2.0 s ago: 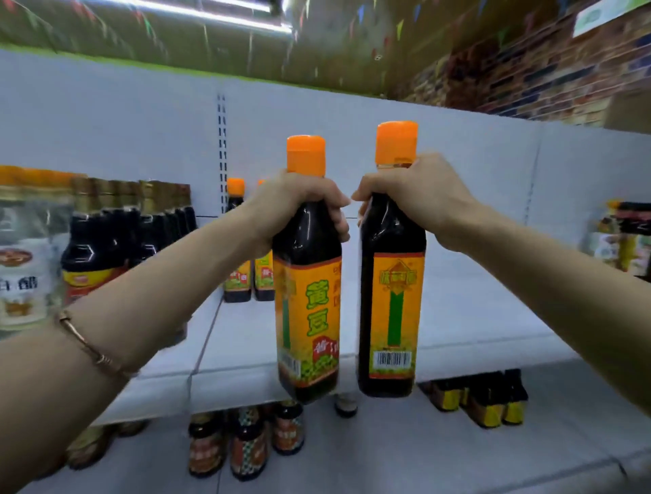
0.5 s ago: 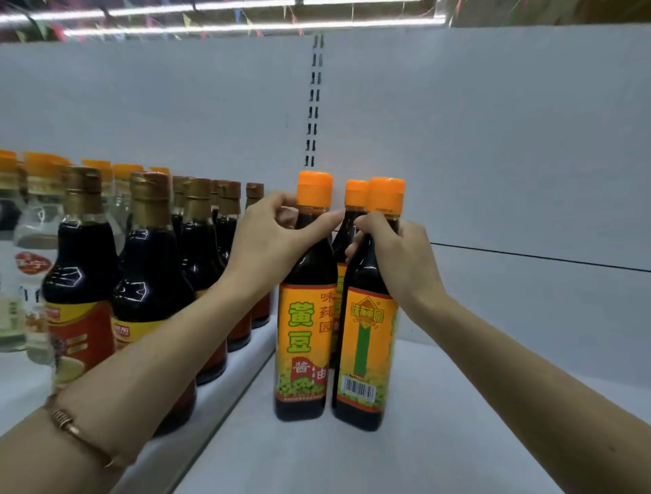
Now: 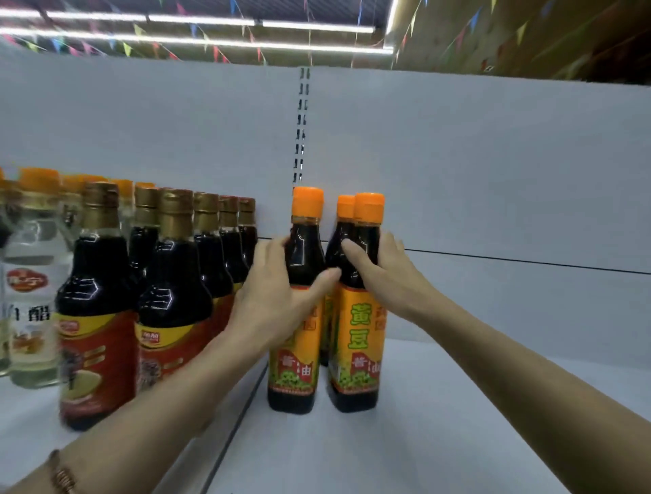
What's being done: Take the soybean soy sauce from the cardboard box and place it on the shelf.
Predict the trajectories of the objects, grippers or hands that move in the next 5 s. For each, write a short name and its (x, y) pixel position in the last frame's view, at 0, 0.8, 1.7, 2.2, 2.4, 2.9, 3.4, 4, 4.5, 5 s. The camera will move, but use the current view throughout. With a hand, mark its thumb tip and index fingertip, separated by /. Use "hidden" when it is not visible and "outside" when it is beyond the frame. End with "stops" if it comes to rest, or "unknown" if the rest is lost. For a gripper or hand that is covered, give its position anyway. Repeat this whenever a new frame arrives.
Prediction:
orange-capped soybean soy sauce bottle: (300, 300) (293, 291) (296, 289) (330, 311) (330, 311) hidden hidden hidden hidden hidden
orange-capped soybean soy sauce bottle: (360, 304) (351, 297) (348, 293) (403, 319) (403, 319) hidden hidden hidden hidden hidden
left hand: (336, 267)/(305, 236) (328, 289)/(286, 236) (337, 308)/(263, 235) (270, 436)/(273, 410) outside unknown
right hand: (339, 233)/(345, 245) (338, 239)/(350, 243) (331, 262)/(367, 245) (345, 393)/(313, 378) outside unknown

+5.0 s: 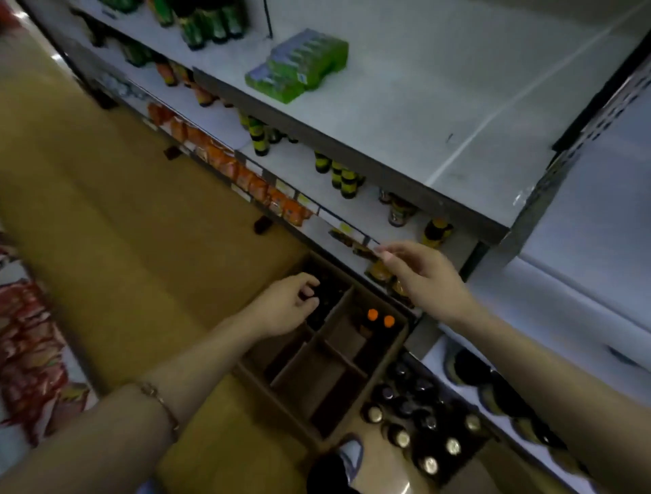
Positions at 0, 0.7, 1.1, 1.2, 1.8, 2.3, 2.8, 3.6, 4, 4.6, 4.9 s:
orange-capped soybean soy sauce bottle: (368, 323) (368, 323) (368, 323) (372, 321) (363, 324) (351, 330) (364, 307) outside hidden hidden hidden
orange-capped soybean soy sauce bottle: (384, 330) (384, 330) (384, 330) (388, 327) (384, 330) (388, 346) (412, 343) hidden hidden hidden hidden
left hand: (319, 296)/(321, 281) (353, 313)/(359, 304) (367, 330)/(368, 300) (368, 332)/(369, 301) (369, 327)/(373, 313) (362, 336)/(363, 331) (388, 311)/(387, 305) unknown
right hand: (383, 252)/(371, 248) (390, 310)/(389, 301) (377, 326)/(392, 311) (374, 325)/(392, 312) (375, 317)/(383, 317) (380, 331)/(384, 329) (405, 317)/(408, 330) unknown

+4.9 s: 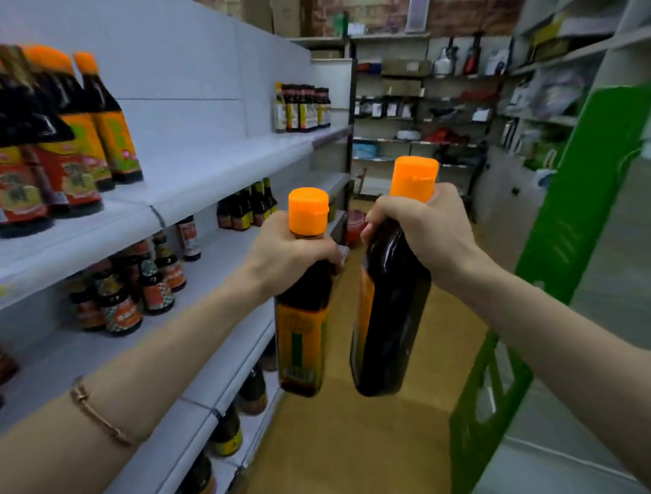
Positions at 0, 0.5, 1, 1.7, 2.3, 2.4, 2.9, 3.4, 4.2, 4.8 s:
orange-capped soybean soy sauce bottle: (304, 293) (320, 188) (253, 145) (155, 114) (130, 124) (128, 125) (128, 124) (120, 123) (118, 123) (110, 122)
orange-capped soybean soy sauce bottle: (394, 280) (365, 175) (283, 131) (188, 109) (161, 120) (163, 119) (165, 120) (150, 119) (149, 122) (141, 121)
left hand: (343, 256)/(339, 261) (336, 162)/(332, 169) (250, 116)/(254, 121) (141, 80)/(146, 86) (113, 84)/(104, 88) (116, 78)/(97, 84) (115, 78)/(86, 69) (107, 81)/(86, 81) (138, 154)/(85, 125) (125, 154)/(79, 132)
right hand: (370, 214)/(369, 230) (343, 137)/(345, 146) (256, 94)/(257, 103) (153, 66)/(147, 79) (118, 72)/(122, 91) (125, 82)/(125, 92) (137, 82)/(133, 87) (120, 86)/(120, 98) (119, 95)/(125, 98) (115, 108)/(117, 96)

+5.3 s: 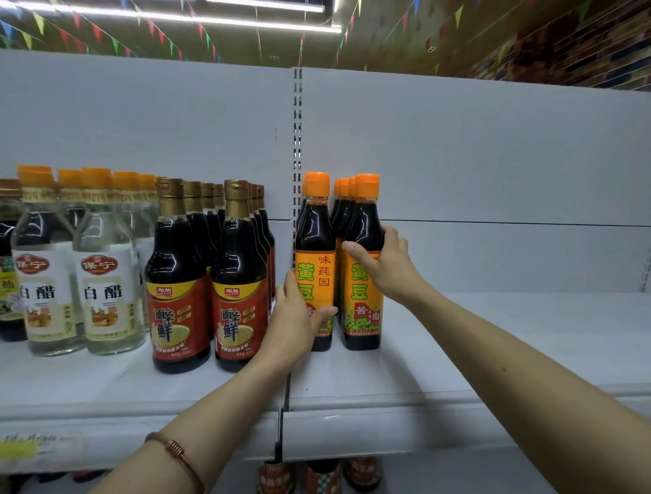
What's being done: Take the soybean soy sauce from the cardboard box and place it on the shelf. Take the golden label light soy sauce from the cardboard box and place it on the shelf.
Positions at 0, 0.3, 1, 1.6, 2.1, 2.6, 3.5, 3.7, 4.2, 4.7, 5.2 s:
left hand: (333, 303)/(299, 264) (339, 303)/(300, 264) outside unknown
right hand: (344, 241)/(371, 225) (344, 253)/(367, 240) outside unknown

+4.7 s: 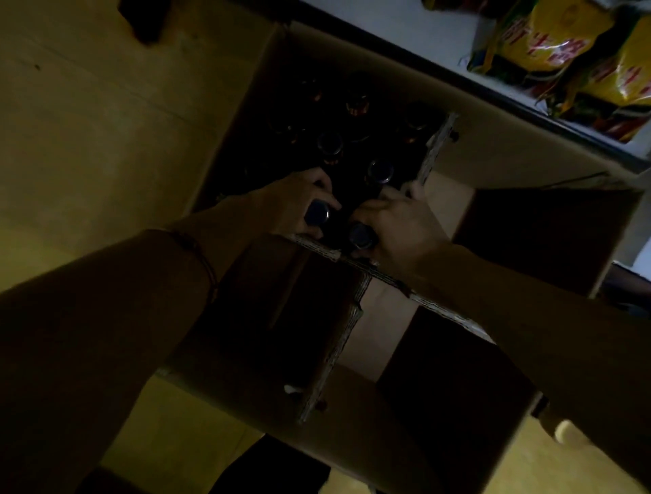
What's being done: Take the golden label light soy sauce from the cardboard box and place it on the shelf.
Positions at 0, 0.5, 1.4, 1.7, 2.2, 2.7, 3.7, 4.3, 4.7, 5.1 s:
left hand: (320, 239)/(332, 209) (334, 226)/(345, 197) unknown

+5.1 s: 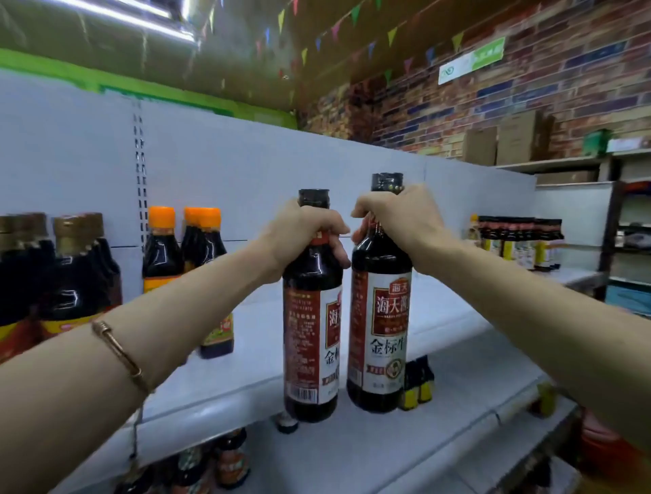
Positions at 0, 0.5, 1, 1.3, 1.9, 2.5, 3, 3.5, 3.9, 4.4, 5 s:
black-capped golden label light soy sauce bottle: (312, 308) (287, 271) (267, 282) (258, 275) (236, 268) (230, 266) (230, 265) (233, 264) (233, 264) (233, 264) hidden
black-capped golden label light soy sauce bottle: (380, 295) (329, 269) (299, 278) (285, 270) (266, 265) (259, 265) (259, 264) (255, 269) (255, 269) (255, 269) hidden
left hand: (342, 232)/(339, 245) (307, 217)/(306, 225) (281, 234)/(283, 241) (271, 230)/(268, 233) (251, 219)/(231, 215) (243, 224)/(222, 216) (241, 225)/(222, 220) (270, 242)/(257, 232) (283, 279)/(280, 275) outside unknown
right hand: (354, 211)/(355, 227) (315, 210)/(316, 219) (289, 231)/(290, 239) (281, 225)/(280, 237) (265, 227)/(269, 234) (257, 227)/(262, 226) (261, 225)/(261, 227) (277, 243)/(273, 235) (296, 251)/(283, 254) outside unknown

